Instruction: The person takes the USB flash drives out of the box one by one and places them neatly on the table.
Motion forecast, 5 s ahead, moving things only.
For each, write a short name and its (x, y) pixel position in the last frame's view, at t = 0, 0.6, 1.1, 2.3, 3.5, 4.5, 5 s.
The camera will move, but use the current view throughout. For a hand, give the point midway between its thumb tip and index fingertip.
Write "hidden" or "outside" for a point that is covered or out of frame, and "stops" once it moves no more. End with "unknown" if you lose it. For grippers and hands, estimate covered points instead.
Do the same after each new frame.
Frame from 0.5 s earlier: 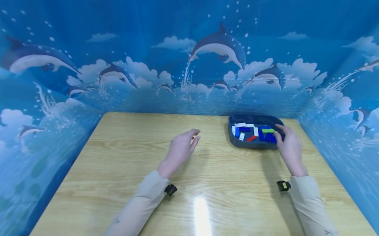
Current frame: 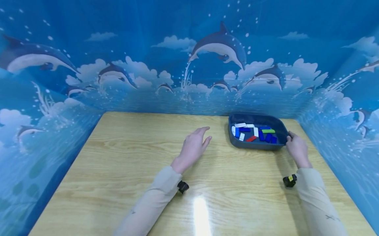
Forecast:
dark blue plastic box: (259, 132) (258, 132) (249, 133) (227, 134) (206, 135) (194, 140) (189, 145)
left hand: (210, 132) (214, 135) (214, 135) (202, 134) (179, 136) (165, 140) (158, 147)
right hand: (290, 133) (288, 134) (280, 135) (258, 135) (235, 137) (224, 143) (218, 148)

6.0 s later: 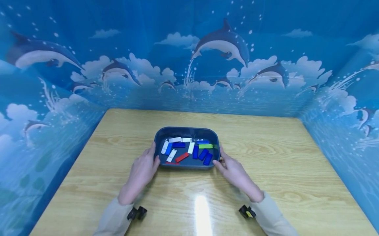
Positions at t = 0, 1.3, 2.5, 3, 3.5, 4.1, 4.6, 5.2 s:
dark blue USB flash drive: (195, 152) (195, 152) (192, 154) (192, 148) (213, 139) (230, 144) (229, 147) (229, 147)
left hand: (156, 149) (156, 139) (172, 165) (173, 167) (172, 168) (170, 168) stops
right hand: (217, 153) (198, 152) (191, 154) (191, 148) (212, 140) (230, 144) stops

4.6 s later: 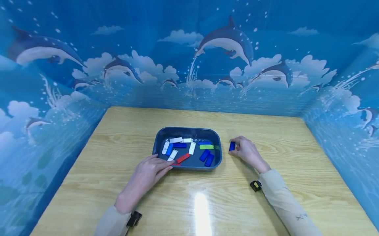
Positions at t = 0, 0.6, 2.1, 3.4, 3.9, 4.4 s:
red USB flash drive: (184, 158) (184, 158) (183, 158) (189, 153) (192, 149) (218, 138)
right hand: (230, 146) (230, 145) (186, 156) (185, 155) (186, 148) (214, 135)

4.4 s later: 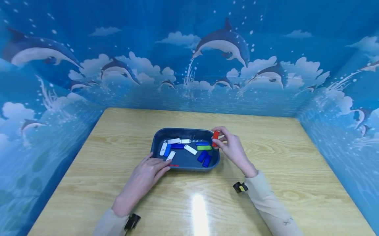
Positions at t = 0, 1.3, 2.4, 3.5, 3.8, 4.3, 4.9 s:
red USB flash drive: (216, 138) (234, 148) stops
dark blue USB flash drive: (203, 156) (203, 156) (201, 155) (197, 151) (198, 147) (228, 140) (241, 149)
right hand: (212, 135) (235, 142) (198, 154) (192, 152) (194, 148) (225, 140) (239, 150)

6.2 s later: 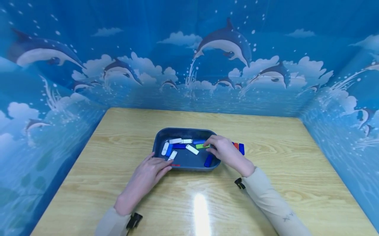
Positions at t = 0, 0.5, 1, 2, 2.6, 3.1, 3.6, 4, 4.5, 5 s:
dark blue USB flash drive: (208, 161) (208, 161) (200, 156) (238, 139) (248, 150) stops
right hand: (205, 149) (206, 161) (198, 157) (238, 136) (248, 149) (250, 139) (222, 136) (193, 146) (187, 151) (186, 148)

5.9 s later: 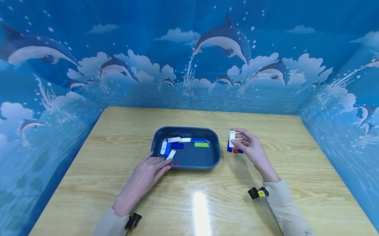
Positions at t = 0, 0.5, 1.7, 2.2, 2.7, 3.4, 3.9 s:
white USB flash drive: (232, 139) (255, 141) (254, 150) stops
right hand: (231, 135) (256, 136) (257, 142) (243, 135) (202, 141) (197, 146) (197, 143)

